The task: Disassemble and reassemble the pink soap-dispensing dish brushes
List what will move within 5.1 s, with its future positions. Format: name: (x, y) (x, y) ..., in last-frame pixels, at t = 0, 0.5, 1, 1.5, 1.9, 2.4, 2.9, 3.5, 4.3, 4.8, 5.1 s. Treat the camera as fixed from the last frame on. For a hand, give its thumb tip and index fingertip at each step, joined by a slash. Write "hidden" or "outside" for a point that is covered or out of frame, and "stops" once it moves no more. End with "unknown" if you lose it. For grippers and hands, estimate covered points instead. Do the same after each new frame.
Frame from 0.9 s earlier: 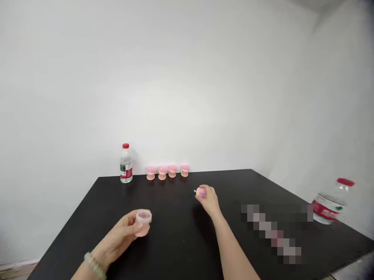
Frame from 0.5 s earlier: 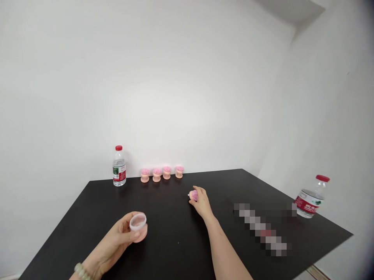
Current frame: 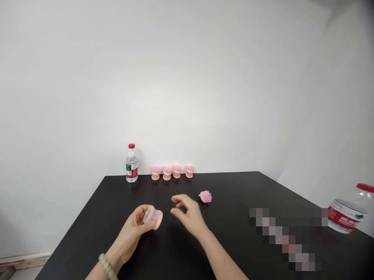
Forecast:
pink bristle brush head: (206, 197) (206, 197) (206, 197) (206, 197) (206, 197) (209, 196) (212, 196) (217, 192) hidden hidden (204, 196)
clear plastic brush reservoir: (150, 215) (153, 217) (154, 217) (153, 222) (149, 219) (152, 220) (174, 211) (188, 195) stops
peach round brush cap: (158, 220) (161, 217) (161, 217) (162, 221) (189, 196) (193, 197) stops
pink bristle brush head: (190, 169) (190, 169) (190, 169) (190, 169) (190, 169) (190, 169) (190, 169) (190, 169) (189, 168) (186, 168) (165, 205)
clear plastic brush reservoir: (189, 173) (189, 173) (189, 173) (189, 173) (189, 173) (189, 173) (189, 173) (189, 173) (189, 173) (182, 172) (158, 214)
peach round brush cap: (189, 176) (189, 176) (189, 176) (189, 176) (189, 176) (189, 176) (189, 176) (189, 176) (188, 175) (180, 174) (153, 219)
left hand: (158, 219)/(155, 211) (160, 215)/(158, 216) (160, 218)/(157, 212) (155, 210)/(152, 220) (152, 210)/(149, 219) (153, 210)/(153, 217) (178, 214)/(177, 205) (188, 200)/(187, 182) unknown
right hand: (173, 208)/(173, 200) (157, 223)/(157, 211) (157, 226)/(156, 216) (159, 231)/(158, 214) (188, 199)/(189, 192) (196, 199)/(191, 198) (213, 191)/(212, 184) (211, 190)/(213, 182) (187, 168)/(190, 165) (182, 170)/(185, 165) (161, 211)/(163, 201)

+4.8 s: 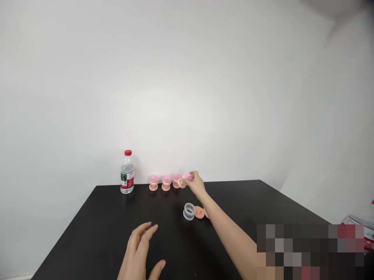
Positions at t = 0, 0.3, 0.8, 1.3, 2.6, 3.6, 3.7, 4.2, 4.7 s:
pink bristle brush head: (189, 179) (170, 237) (175, 259) (171, 260) (181, 245) (158, 242) stops
clear plastic brush reservoir: (184, 182) (159, 241) (162, 256) (158, 255) (148, 251) (141, 239) (140, 238) (147, 241) (147, 245)
peach round brush cap: (181, 184) (152, 249) (150, 254) (148, 259) (139, 264) (140, 248) (141, 249) (156, 243) (155, 247)
left hand: (154, 252)/(157, 227) (159, 257)/(153, 238) (157, 258)/(162, 254) (157, 258)/(157, 253) (148, 238)/(151, 245) (150, 246)/(144, 232) (150, 245)/(143, 232) (155, 249)/(152, 231) (155, 241)/(148, 248)
right hand: (184, 180)/(188, 174) (163, 241)/(165, 223) (167, 263)/(166, 248) (161, 272)/(161, 232) (174, 243)/(173, 220) (167, 227)/(168, 205) (168, 227)/(167, 208) (148, 257)/(152, 234) (153, 258)/(152, 240)

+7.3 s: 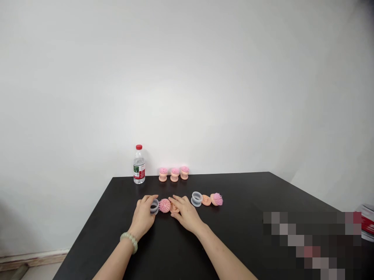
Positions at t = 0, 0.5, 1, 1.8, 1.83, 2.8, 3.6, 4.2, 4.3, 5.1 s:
pink bristle brush head: (185, 170) (185, 170) (185, 170) (185, 170) (185, 170) (188, 171) (170, 245) stops
clear plastic brush reservoir: (184, 175) (184, 175) (184, 175) (184, 175) (184, 175) (185, 175) (160, 248) stops
left hand: (149, 213)/(158, 197) (148, 214)/(153, 193) (163, 207)/(168, 199) (156, 211)/(152, 195) (157, 214)/(153, 197) (154, 237)/(159, 216) (167, 253)/(167, 240) (160, 250)/(161, 243) (161, 250)/(160, 242) (166, 251)/(159, 239)
right hand: (173, 214)/(168, 199) (177, 212)/(173, 196) (175, 212)/(169, 199) (182, 187)/(180, 178) (182, 184)/(180, 176) (186, 175)/(189, 165) (162, 265)/(162, 231) (158, 268)/(166, 245) (156, 267)/(165, 246) (162, 272)/(159, 232)

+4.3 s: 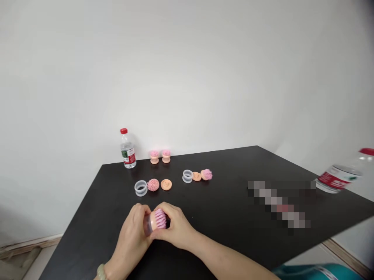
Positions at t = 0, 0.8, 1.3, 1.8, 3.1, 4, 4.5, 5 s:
pink bristle brush head: (158, 219) (159, 219) (159, 218) (160, 217) (197, 197) (221, 197) stops
clear plastic brush reservoir: (149, 223) (149, 222) (150, 223) (152, 223) (135, 226) (164, 221) (179, 221) (181, 230)
peach round brush cap: hidden hidden hidden hidden (138, 232) (172, 225) (188, 221) (190, 232)
left hand: (152, 224)/(151, 218) (157, 224)/(151, 215) (154, 226)/(150, 219) (155, 228)/(151, 222) (136, 250)/(142, 216) (171, 228)/(165, 214) (186, 230)/(178, 221) (188, 241)/(179, 230)
right hand: (148, 238)/(155, 220) (154, 241)/(149, 209) (156, 242)/(152, 204) (155, 231)/(154, 214) (197, 205)/(190, 195) (210, 202)/(208, 191) (182, 232)/(181, 212) (189, 277)/(186, 206)

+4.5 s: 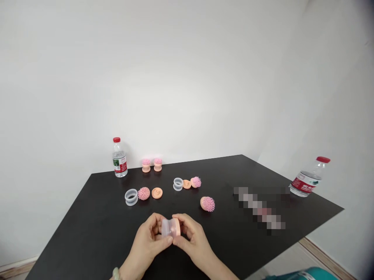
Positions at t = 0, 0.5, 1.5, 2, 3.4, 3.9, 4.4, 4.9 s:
clear plastic brush reservoir: (168, 228) (169, 237) (154, 219) (159, 226) (185, 208) stops
peach round brush cap: (176, 228) (178, 238) (186, 219) (193, 209) (196, 210) stops
pink bristle brush head: (157, 162) (157, 162) (157, 162) (157, 162) (157, 162) (156, 161) (154, 162) (153, 208)
clear plastic brush reservoir: (158, 166) (158, 166) (158, 166) (158, 166) (158, 166) (157, 167) (154, 167) (145, 216)
peach round brush cap: (158, 169) (158, 169) (158, 169) (158, 169) (158, 169) (157, 169) (153, 169) (140, 221)
left hand: (175, 236)/(167, 228) (175, 246)/(168, 237) (156, 215)/(157, 214) (162, 231)/(159, 216) (166, 236)/(172, 225) unknown
right hand: (171, 239)/(171, 220) outside/(175, 213) (188, 226)/(185, 208) (194, 214)/(189, 200) (194, 191)/(190, 185) (155, 163)/(157, 159) (153, 167)/(153, 157) (151, 221)/(148, 199)

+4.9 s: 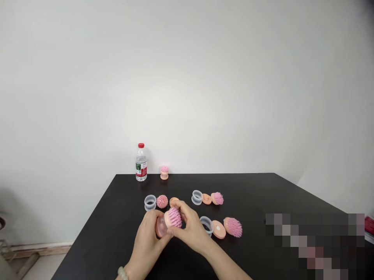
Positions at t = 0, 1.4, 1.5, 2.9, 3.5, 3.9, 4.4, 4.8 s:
pink bristle brush head: (173, 218) (176, 224) (176, 223) (183, 236) (181, 233) stops
clear plastic brush reservoir: (163, 225) (166, 231) (166, 229) (161, 226) (166, 226) (166, 224) (163, 221) (157, 217)
peach round brush cap: (158, 229) (160, 234) (160, 233) (163, 234) (174, 230) (174, 227) (170, 222) (163, 237)
left hand: (170, 227)/(165, 223) (170, 236)/(167, 228) (171, 235)/(167, 227) (168, 241)/(166, 220) (172, 233)/(167, 214) (171, 225)/(171, 216) (170, 221)/(168, 215) (158, 209)/(162, 211)
right hand: (169, 231)/(168, 207) (172, 244)/(168, 214) (171, 242)/(169, 211) (184, 255)/(170, 232) (166, 249)/(168, 221) (169, 239)/(168, 218) (167, 244)/(169, 211) (173, 231)/(169, 215)

